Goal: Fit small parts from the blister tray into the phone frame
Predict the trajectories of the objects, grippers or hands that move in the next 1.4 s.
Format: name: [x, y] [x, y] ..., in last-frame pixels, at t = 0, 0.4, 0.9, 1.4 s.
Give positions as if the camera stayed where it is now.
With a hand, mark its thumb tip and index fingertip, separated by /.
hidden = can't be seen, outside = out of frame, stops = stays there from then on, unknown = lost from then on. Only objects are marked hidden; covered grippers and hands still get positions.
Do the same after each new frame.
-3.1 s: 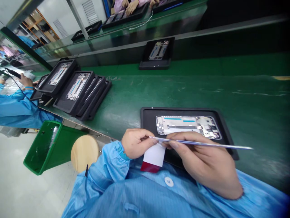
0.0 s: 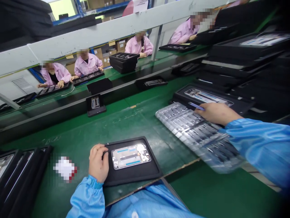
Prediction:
blue tweezers: [197, 107] [209, 96] [187, 96] [195, 97]
left hand: [105, 152]/[108, 150] [105, 152]/[107, 151] [119, 158]/[121, 156] [124, 157]/[127, 156]
right hand: [194, 110]/[200, 112] [199, 103]/[201, 104] [178, 101]/[177, 102] [187, 103]/[189, 102]

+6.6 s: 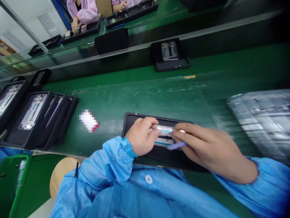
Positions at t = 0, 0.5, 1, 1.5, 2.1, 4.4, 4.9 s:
blue tweezers: hidden [165, 133] [166, 137] [206, 124] [190, 127] [148, 135] [144, 148]
black tray with phone frame: [170, 54] [170, 54] [170, 54] [170, 54] [170, 54] [151, 125] [154, 126]
small thin phone part: [167, 129] [159, 127] [159, 128] [161, 127] [161, 127] hidden hidden
left hand: [159, 132]/[158, 125] [151, 132]/[153, 123] [151, 132]/[153, 123] [151, 132]/[153, 123] [151, 132]/[152, 124] [85, 119]/[79, 113] [88, 118]/[86, 115]

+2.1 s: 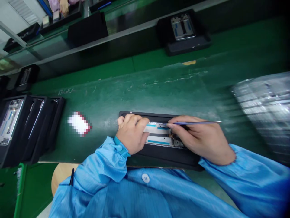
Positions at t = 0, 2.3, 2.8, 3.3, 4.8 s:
blue tweezers: [190, 124] [144, 135] [141, 149] hidden [178, 161]
white and red sticker sheet: [80, 124] [80, 122] [83, 128] [122, 154] [132, 166]
black tray with phone frame: [184, 31] [147, 123] [150, 124] [150, 128] [150, 128]
left hand: [147, 131]/[148, 121] [75, 123]/[68, 117] [78, 122]/[75, 118] [121, 143]/[121, 138] [136, 156]/[134, 151]
right hand: [170, 122]/[169, 128] [143, 141]/[139, 132] [144, 142]/[144, 139] unknown

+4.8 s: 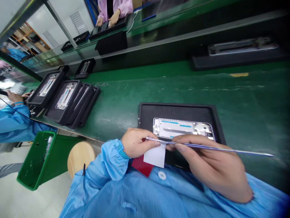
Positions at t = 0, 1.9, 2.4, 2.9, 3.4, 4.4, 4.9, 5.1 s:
blue tweezers: [211, 148] outside outside outside [249, 149] [226, 171] [192, 134] [190, 134]
white and red sticker sheet: [152, 156] [111, 103] [114, 101] stops
small thin phone part: hidden hidden hidden outside [206, 135] [198, 133] [178, 121] [179, 121]
left hand: [162, 144]/[159, 141] [111, 97]/[107, 94] [117, 95]/[111, 90] [226, 143]/[212, 131] [218, 134]/[192, 125] [214, 140]/[195, 130] [173, 134]/[171, 119] [174, 135]/[173, 119]
right hand: [179, 143]/[172, 146] outside/[274, 132] outside outside [208, 130]/[207, 129] [213, 147]/[195, 144] [193, 124]/[186, 122] [191, 124]/[184, 122]

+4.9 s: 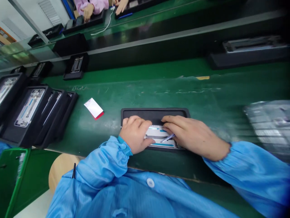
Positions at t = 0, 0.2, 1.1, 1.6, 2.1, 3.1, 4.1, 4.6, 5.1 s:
blue tweezers: [169, 138] [167, 139] [171, 141] [204, 124] [194, 127] [193, 127] hidden hidden [102, 72]
black tray with phone frame: [155, 127] [155, 127] [155, 127] [155, 127] [155, 127] [155, 127] hidden hidden [248, 35]
black tray with phone frame: [76, 66] [76, 66] [76, 66] [76, 66] [76, 66] [76, 66] [76, 66] [76, 66] [91, 52]
left hand: [153, 140]/[150, 124] [154, 140]/[152, 124] [153, 141]/[152, 125] [153, 140]/[150, 125] [152, 140]/[150, 125] [153, 140]/[151, 127] [62, 145]/[53, 147] [33, 138]/[28, 137] [86, 112]/[82, 107]
right hand: [169, 128]/[164, 126] [168, 129]/[162, 127] [170, 132]/[162, 128] [188, 120]/[178, 122] [173, 125]/[173, 128] [172, 124]/[174, 128] unknown

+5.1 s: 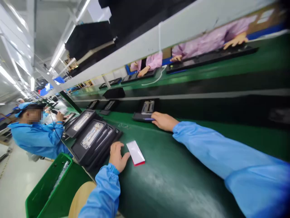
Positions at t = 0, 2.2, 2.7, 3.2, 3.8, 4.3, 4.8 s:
blue tweezers: [150, 119] hidden hidden hidden outside outside outside
black tray with phone frame: [146, 110] outside outside outside outside outside outside
left hand: [126, 152]/[124, 145] outside outside outside outside outside outside

